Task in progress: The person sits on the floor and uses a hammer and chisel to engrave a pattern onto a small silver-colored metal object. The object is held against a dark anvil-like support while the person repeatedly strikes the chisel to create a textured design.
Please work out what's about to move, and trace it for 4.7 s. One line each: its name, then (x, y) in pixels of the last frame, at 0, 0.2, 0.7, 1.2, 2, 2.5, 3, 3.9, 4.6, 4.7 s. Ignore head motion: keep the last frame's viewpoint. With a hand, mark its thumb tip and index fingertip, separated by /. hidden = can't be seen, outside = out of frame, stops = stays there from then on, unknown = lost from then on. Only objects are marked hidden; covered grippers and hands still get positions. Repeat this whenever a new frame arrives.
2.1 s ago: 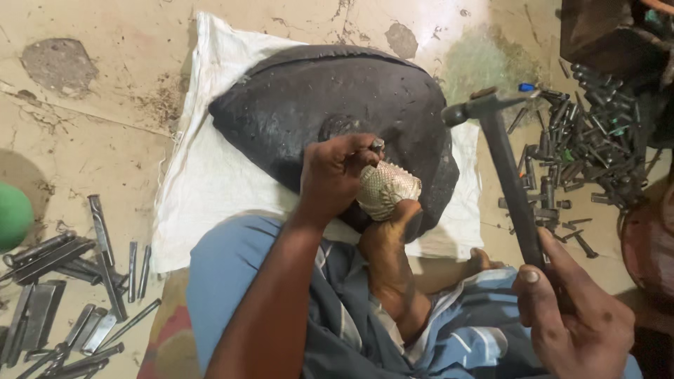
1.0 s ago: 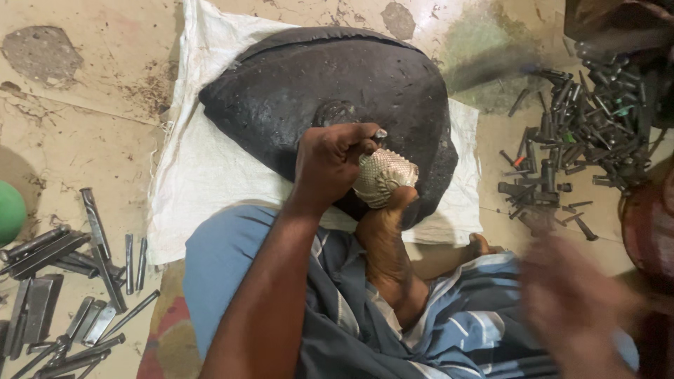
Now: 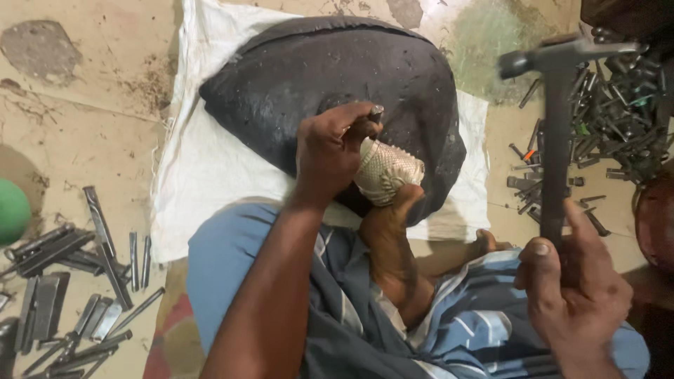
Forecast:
hammer with black handle: (556, 132) (497, 150) (523, 130) (451, 156) (510, 146) (524, 139) (489, 154) (537, 141) (483, 202) (484, 201)
small steel chisel: (375, 116) (383, 123) (384, 127) (383, 130) (378, 116) (382, 131) (377, 122) (349, 93) (354, 105) (345, 102)
left hand: (371, 120)/(375, 107) (379, 124)/(384, 111) (379, 133)/(386, 119) (374, 138)/(385, 122) (377, 122)/(373, 109) (377, 134)/(379, 121) (382, 127)/(382, 114) (353, 99)/(353, 92) (358, 112)/(357, 100) (351, 108)/(348, 97)
right hand: (535, 239)/(558, 201) (523, 250)/(539, 211) (544, 245)/(558, 205) (515, 235)/(507, 220) (517, 246)/(532, 207) (554, 250)/(569, 210) (519, 241)/(539, 202) (537, 250)/(556, 212) (494, 273)/(504, 244) (495, 272)/(503, 242)

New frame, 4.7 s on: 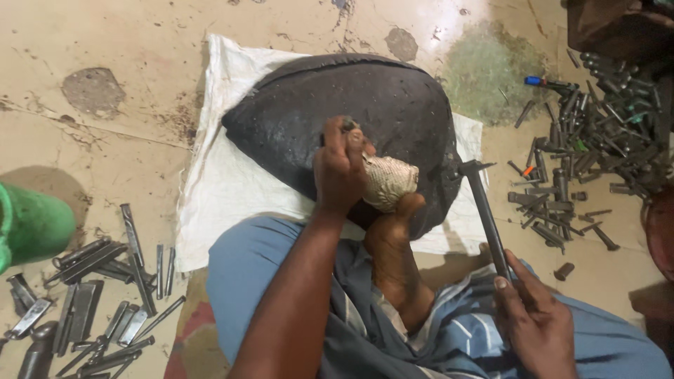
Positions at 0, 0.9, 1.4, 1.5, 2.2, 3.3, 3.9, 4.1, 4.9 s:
hammer with black handle: (485, 216) (543, 160) (526, 149) (524, 149) (656, 233) (551, 119) (545, 124) (503, 151) (540, 171)
small steel chisel: (349, 126) (375, 151) (380, 149) (381, 148) (381, 148) (370, 143) (378, 149) (352, 130) (365, 121)
left hand: (354, 132)/(351, 122) (377, 155)/(375, 141) (380, 152)/(376, 138) (381, 154)/(377, 139) (381, 154)/(378, 140) (374, 144)/(369, 135) (378, 154)/(375, 139) (355, 134)/(357, 131) (369, 126)/(372, 121)
right hand: (500, 284)/(506, 256) (561, 257)/(575, 221) (562, 253)/(574, 215) (558, 255)/(569, 217) (570, 257)/(582, 220) (566, 241)/(584, 197) (559, 235)/(569, 199) (527, 244)/(533, 206) (559, 264)/(574, 231)

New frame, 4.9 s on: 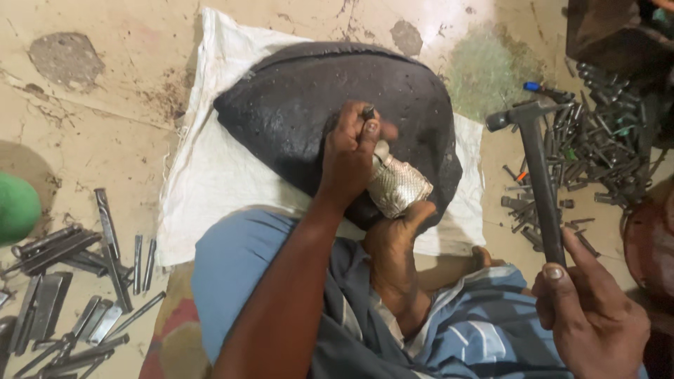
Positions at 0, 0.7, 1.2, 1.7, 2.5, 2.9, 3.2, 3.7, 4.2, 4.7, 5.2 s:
hammer with black handle: (540, 177) (544, 175) (548, 170) (546, 169) (655, 210) (539, 170) (463, 175) (566, 162) (559, 164) (589, 150) hidden
small steel chisel: (368, 114) (391, 142) (395, 143) (393, 143) (394, 147) (395, 148) (395, 152) (388, 129) (397, 142) stops
left hand: (372, 120)/(375, 115) (391, 142)/(394, 138) (398, 140)/(398, 143) (398, 141)/(397, 142) (392, 147)/(393, 137) (389, 150)/(387, 144) (385, 147)/(391, 143) (382, 136)/(389, 130) (395, 139)/(397, 136) (393, 142)/(398, 137) (394, 145)/(399, 139)
right hand: (554, 272)/(569, 239) (559, 274)/(574, 241) (566, 269)/(579, 235) (564, 271)/(576, 234) (587, 288)/(580, 281) (551, 271)/(565, 231) (509, 269)/(518, 229) (561, 277)/(581, 242) (565, 271)/(582, 240) (588, 268)/(603, 229) (589, 277)/(588, 247)

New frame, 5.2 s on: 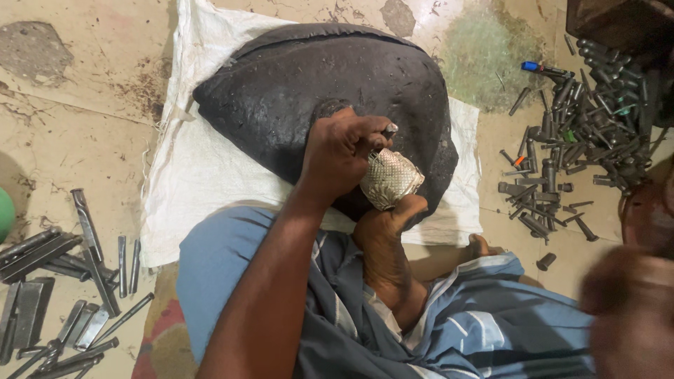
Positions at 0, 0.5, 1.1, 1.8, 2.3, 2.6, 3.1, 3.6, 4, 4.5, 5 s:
hammer with black handle: hidden hidden (518, 158) (525, 165) (510, 174) (505, 166) (509, 160) (444, 176) (449, 170) (531, 145) (479, 162)
small steel chisel: (389, 133) (388, 135) (365, 103) (372, 131) (364, 134) (371, 135) (376, 137) (377, 139) stops
patterned silver ornament: (391, 178) (391, 178) (391, 178) (385, 182) (378, 183) stops
left hand: (386, 134)/(391, 127) (380, 135)/(388, 126) (365, 115)/(371, 109) (374, 131)/(377, 131) (372, 137)/(373, 133) (370, 138)/(371, 128) (377, 139)/(377, 125) (374, 138)/(377, 129) (368, 148)/(376, 136) (378, 134)/(377, 127) (370, 145)/(375, 131)
right hand: (588, 265)/(587, 234) (528, 245)/(532, 215) (525, 256)/(535, 220) (539, 262)/(551, 226) (526, 267)/(538, 232) (525, 266)/(534, 228) (530, 260)/(542, 226) (517, 266)/(521, 225) (490, 246)/(498, 203) (550, 253)/(561, 213) (505, 252)/(513, 214)

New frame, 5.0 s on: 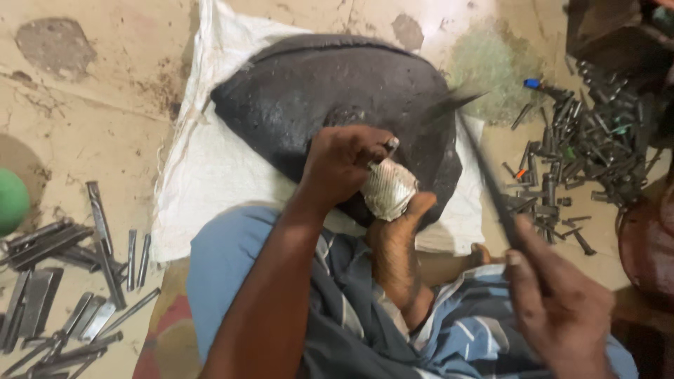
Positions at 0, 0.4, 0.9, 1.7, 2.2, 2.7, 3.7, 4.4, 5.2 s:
hammer with black handle: (485, 171) (542, 153) (646, 166) (512, 185) (520, 195) (523, 175) (488, 181) (541, 153) (557, 155)
small steel chisel: (389, 147) (382, 138) (382, 149) (369, 131) (365, 140) (382, 146) stops
left hand: (379, 151)/(385, 137) (379, 140)/(384, 135) (382, 147)/(382, 139) (374, 133)/(371, 133) (367, 141)/(371, 137) (382, 144)/(382, 134) (375, 143)/(383, 133) (368, 152)/(382, 137) (375, 149)/(386, 133)
right hand: (509, 259)/(518, 222) (539, 258)/(550, 222) (585, 274)/(621, 224) (515, 279)/(521, 252) (520, 291)/(526, 266) (523, 280)/(538, 246) (515, 284)/(527, 240) (531, 255)/(539, 209) (560, 283)/(582, 236)

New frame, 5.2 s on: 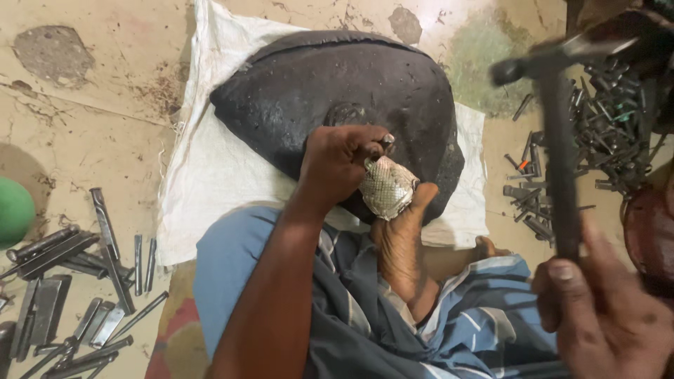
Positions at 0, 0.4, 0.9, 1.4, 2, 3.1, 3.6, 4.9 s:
hammer with black handle: (560, 145) (460, 174) (540, 185) (553, 171) (550, 180) (553, 167) (536, 166) (458, 181)
small steel chisel: (385, 143) (382, 141) (365, 103) (373, 106) (351, 112) (397, 138) stops
patterned silver ornament: (388, 187) (388, 187) (386, 186) (402, 176) (395, 171) (402, 174) stops
left hand: (376, 146)/(388, 130) (375, 143)/(387, 132) (369, 119)/(361, 101) (380, 111)/(382, 103) (356, 117)/(360, 108) (399, 144)/(399, 129) (396, 144)/(399, 132) (394, 142)/(399, 130)
right hand: (567, 274)/(588, 227) (503, 257)/(511, 210) (547, 278)/(565, 241) (556, 276)/(572, 235) (549, 278)/(565, 239) (559, 277)/(577, 237) (561, 280)/(575, 238) (506, 267)/(515, 219)

